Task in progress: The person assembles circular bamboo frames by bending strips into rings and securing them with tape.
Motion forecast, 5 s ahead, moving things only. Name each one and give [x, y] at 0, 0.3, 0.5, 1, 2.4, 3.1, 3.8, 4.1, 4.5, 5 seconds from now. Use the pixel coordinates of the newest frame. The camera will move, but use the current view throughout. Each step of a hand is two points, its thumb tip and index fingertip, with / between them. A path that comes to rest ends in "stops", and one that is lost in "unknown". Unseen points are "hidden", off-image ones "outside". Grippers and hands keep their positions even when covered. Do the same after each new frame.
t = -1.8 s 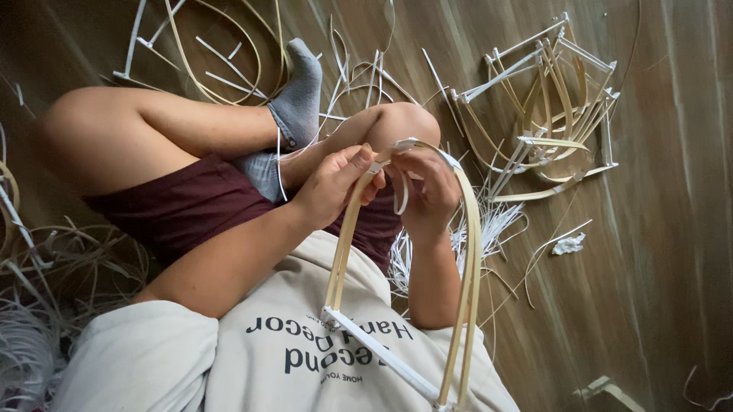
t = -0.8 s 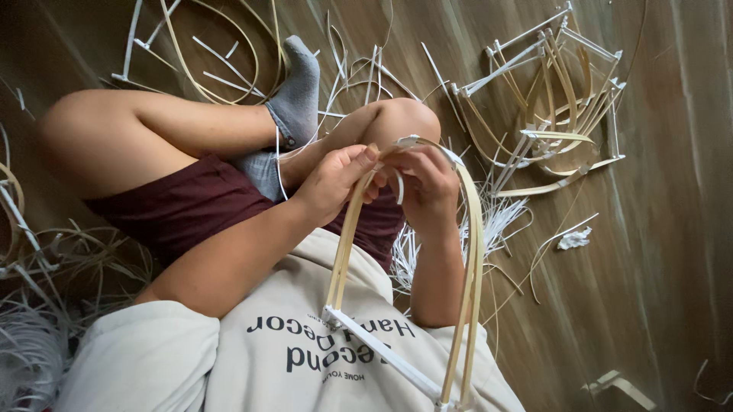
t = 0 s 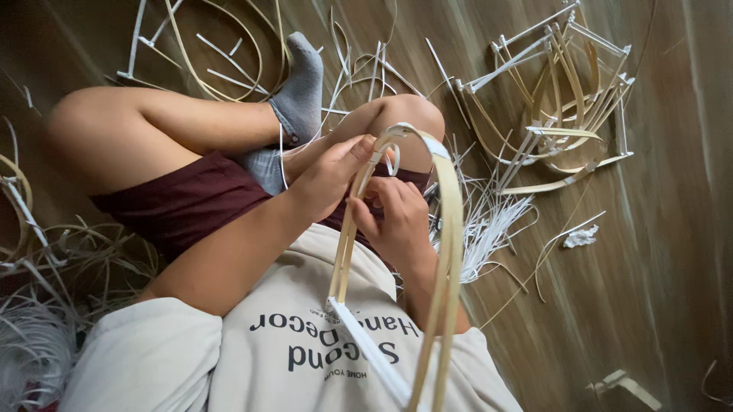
double bamboo arch frame with white bindings: [399, 269] [410, 261] [410, 263] [405, 258] [254, 197] [244, 190] [263, 212] [241, 205] [333, 185] [582, 104]
black scissors: [434, 208] [434, 208] [434, 208] [434, 208] [441, 203] [462, 244] [369, 204] [450, 193] [453, 215] [453, 215]
short white binding strip: [392, 160] [389, 158] [392, 162] [364, 218] [333, 161] [345, 121] [370, 144] hidden hidden hidden
left hand: [365, 138]/[391, 155] [363, 138]/[385, 157] [365, 142]/[385, 162] [357, 135]/[381, 154] [307, 99]/[318, 89] [323, 109]/[343, 97] [339, 136]/[361, 119] [309, 117]/[330, 103] [355, 94]/[368, 84] [288, 83]/[281, 74]
right hand: [351, 201]/[363, 188] [356, 194]/[360, 185] [362, 192]/[363, 185] [375, 245]/[371, 239] [426, 215]/[449, 214] [445, 240]/[456, 232] [366, 229]/[352, 211] [447, 199]/[447, 191] [387, 224]/[371, 204] [569, 168]/[551, 160]

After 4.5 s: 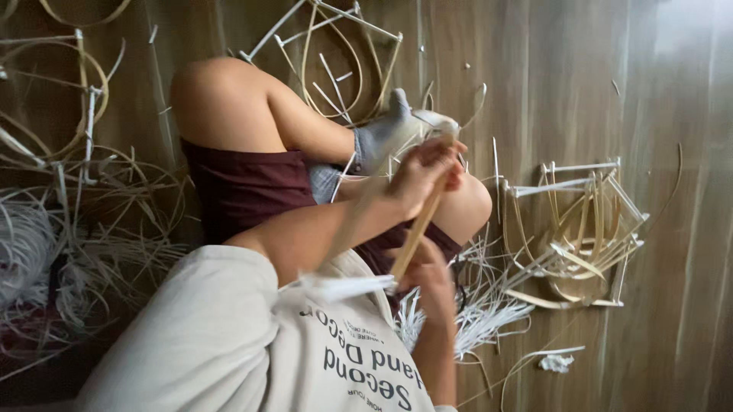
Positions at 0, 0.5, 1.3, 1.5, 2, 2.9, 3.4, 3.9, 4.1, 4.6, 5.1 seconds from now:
double bamboo arch frame with white bindings: [384, 212] [610, 247] [614, 258] stops
U-shaped bamboo frame with white crossbar: [315, 63] [315, 63] [330, 63] [329, 65] [368, 23] [376, 55] [379, 74] [359, 52] [362, 52] [389, 69] [409, 66]
U-shaped bamboo frame with white crossbar: [349, 66] [349, 66] [362, 52] [362, 54] [389, 5] [412, 61] [409, 50] [403, 29] [394, 36] [420, 55] [448, 60]
U-shaped bamboo frame with white crossbar: [332, 64] [332, 64] [342, 59] [341, 62] [374, 30] [414, 79] [438, 94] [439, 74] [409, 57] [416, 67] [439, 75]
left hand: [452, 151]/[463, 147] [374, 108]/[370, 98] [367, 118]/[366, 111] [369, 119]/[369, 113] [390, 81]/[392, 66] [397, 94]/[399, 59] [386, 75]/[404, 58] [390, 109]/[400, 95] [395, 114]/[402, 96] [411, 127]/[421, 117] [420, 144]/[430, 132]
right hand: [421, 267]/[412, 243] [582, 288]/[569, 274] [470, 199]/[473, 197] [470, 201]/[472, 199] [476, 200]/[479, 198] [390, 163]/[389, 152] [391, 157]/[390, 145] [392, 148]/[396, 128] [390, 154]/[388, 139] [384, 171]/[385, 163] [390, 166]/[394, 157]

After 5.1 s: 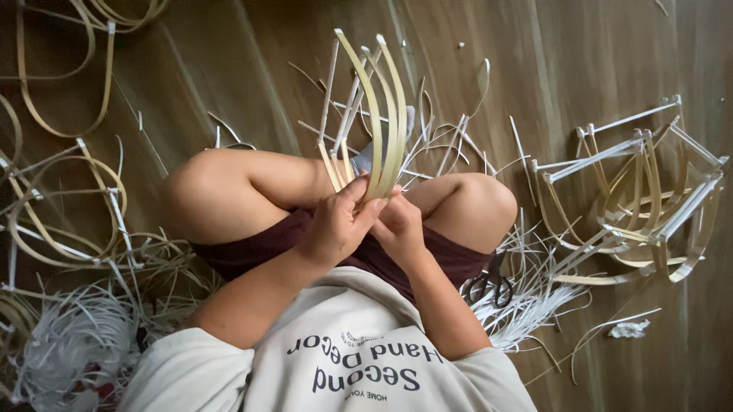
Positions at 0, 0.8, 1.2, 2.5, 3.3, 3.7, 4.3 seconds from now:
U-shaped bamboo frame with white crossbar: [352, 114] [309, 97] [323, 81] stops
U-shaped bamboo frame with white crossbar: [373, 124] [474, 116] [477, 123] [522, 177] [496, 180] [508, 182] [489, 171]
U-shaped bamboo frame with white crossbar: [387, 114] [486, 114] [489, 123] [529, 187] [499, 190] [510, 198] [490, 203]
left hand: [381, 201]/[390, 182] [361, 160]/[360, 134] [473, 210]/[488, 175] [493, 207]/[514, 201] [481, 190]/[481, 200] [480, 198]/[485, 203] [475, 191]/[479, 192]
right hand: [367, 213]/[367, 204] [449, 177]/[456, 166] [423, 203]/[432, 189] [525, 187]/[575, 170] [518, 183]/[525, 159] [528, 208]/[552, 173] [487, 187]/[494, 184]

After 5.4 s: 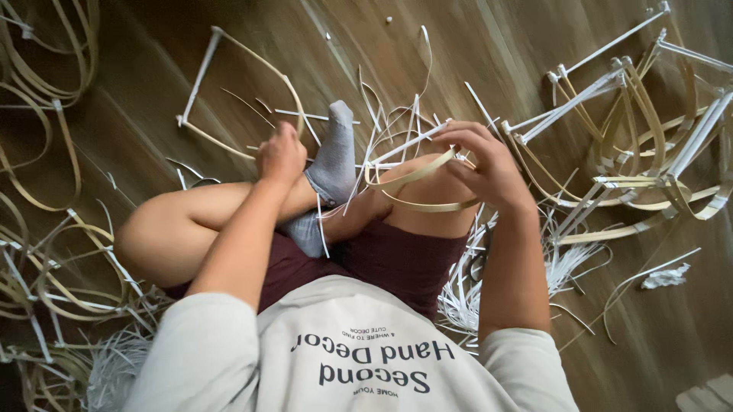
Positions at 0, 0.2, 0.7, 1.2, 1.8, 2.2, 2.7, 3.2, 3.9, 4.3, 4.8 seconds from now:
U-shaped bamboo frame with white crossbar: [243, 97] [305, 59] [451, 149] [427, 154] [412, 157] [418, 159] [423, 144] [425, 147] [421, 154] [418, 154] [402, 140]
U-shaped bamboo frame with white crossbar: [410, 162] [424, 152] [446, 146] [421, 152] [408, 154] [414, 155] [424, 139] [425, 142] [416, 150] [416, 151] [405, 136]
U-shaped bamboo frame with white crossbar: [421, 181] [436, 183] [458, 206] [443, 209] [447, 207] [450, 208] [455, 192] [444, 175] [437, 165] [434, 164] [419, 163]
left hand: [295, 142]/[291, 139] [314, 115]/[321, 97] [429, 182]/[448, 163] [408, 172]/[421, 163] [395, 177]/[413, 175] [404, 175]/[419, 175] [401, 169]/[411, 175] [401, 173]/[414, 173] [401, 173]/[415, 174] [401, 173]/[413, 176] [390, 162]/[402, 161]
right hand: [445, 166]/[438, 139] [467, 133]/[461, 106] [458, 114]/[470, 88] [437, 123]/[439, 95] [423, 125]/[427, 101] [428, 121]/[431, 100] [496, 171]/[504, 139] [454, 138]/[458, 109] [435, 119]/[442, 92] [435, 127]/[437, 94] [430, 121]/[434, 88]

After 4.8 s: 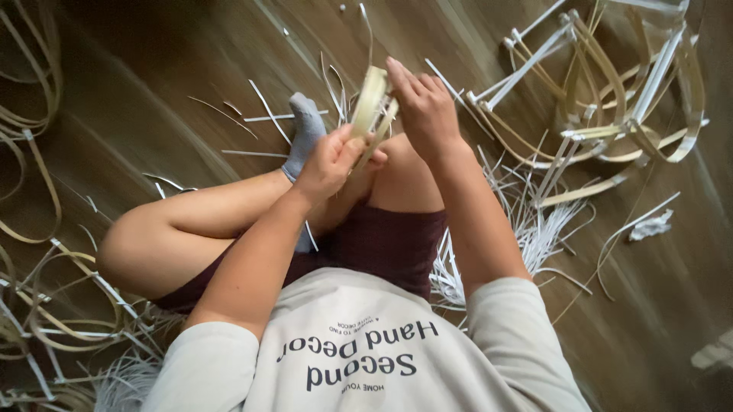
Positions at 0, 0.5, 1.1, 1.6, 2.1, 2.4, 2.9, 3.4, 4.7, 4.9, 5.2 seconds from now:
U-shaped bamboo frame with white crossbar: [363, 109] [38, 122] [283, 81] [410, 127] [400, 135] [412, 148] [444, 262] [434, 245] [461, 247] [460, 250] [450, 257]
U-shaped bamboo frame with white crossbar: [372, 110] [51, 127] [304, 81] [417, 132] [406, 141] [417, 155] [443, 272] [434, 252] [456, 256] [454, 259] [445, 265]
U-shaped bamboo frame with white crossbar: [381, 128] [267, 92] [239, 133] [220, 151] stops
long white binding strip: hidden hidden hidden hidden hidden hidden hidden hidden [493, 177] [520, 198] [429, 228]
bundle of white strips: [515, 240] [515, 240] [515, 240] [515, 240] [515, 240] [515, 240] [515, 240] [515, 240] [515, 240] [500, 289] [562, 337]
left hand: [360, 137]/[373, 136] outside [297, 186]/[278, 171] [401, 149]/[405, 161] [386, 161]/[397, 172] [394, 176]/[404, 187] [428, 284]/[416, 294] [422, 247]/[412, 258] [430, 254]/[443, 236] [429, 257]/[442, 240] [429, 269]/[440, 235]
right hand: [397, 93]/[393, 57] [367, 101]/[355, 96] [320, 165]/[315, 158] [423, 118]/[435, 86] [426, 115]/[424, 102] [443, 122]/[442, 112] [471, 253]/[482, 246] [445, 264]/[447, 235] [519, 207]/[524, 196] [549, 222]/[562, 208] [492, 251]/[502, 244]

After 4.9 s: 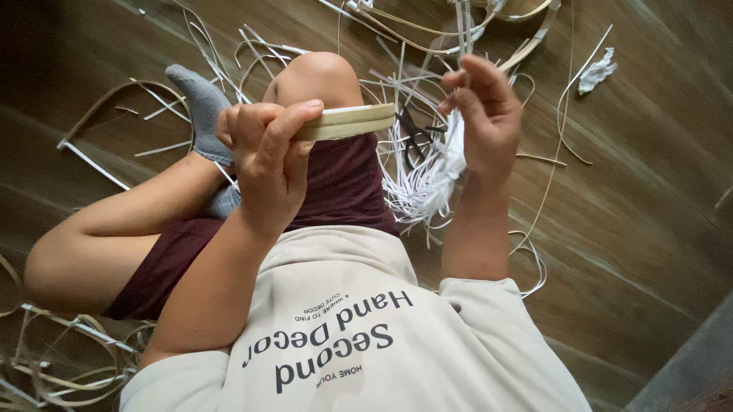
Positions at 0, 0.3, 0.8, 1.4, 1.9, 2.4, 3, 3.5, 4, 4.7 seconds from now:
black scissors: [415, 135] [415, 135] [415, 135] [415, 135] [415, 135] [415, 135] [415, 135] [415, 135] [425, 162] [455, 144]
U-shaped bamboo frame with white crossbar: [341, 116] [332, 124] [325, 88] [324, 100] [353, 123] [337, 100] [335, 113] [331, 111] [331, 112] [336, 129]
U-shaped bamboo frame with white crossbar: [341, 128] [332, 135] [324, 100] [325, 113] [355, 134] [340, 112] [337, 126] [332, 123] [333, 124] [338, 141]
long white binding strip: [424, 78] [309, 109] [326, 111] [310, 110] [325, 97] [432, 97] [340, 124] [315, 100] [321, 87] [327, 94]
bundle of white strips: [435, 172] [446, 142] [445, 134] [459, 222] stops
left hand: [316, 134]/[317, 109] [318, 145]/[309, 102] [270, 102]/[274, 83] [285, 115]/[287, 88] [344, 144]/[345, 112] [317, 111]/[311, 80] [328, 131]/[319, 94] [320, 131]/[332, 113] [324, 130]/[335, 114] [329, 146]/[344, 130]
right hand: [462, 91]/[464, 68] [385, 114]/[385, 98] [403, 161]/[412, 156] [474, 128]/[473, 118] [304, 37]/outside [428, 96]/[413, 94] [371, 66]/[372, 56] [450, 46]/[447, 46] [431, 176]/[442, 163] [447, 156]/[446, 139]

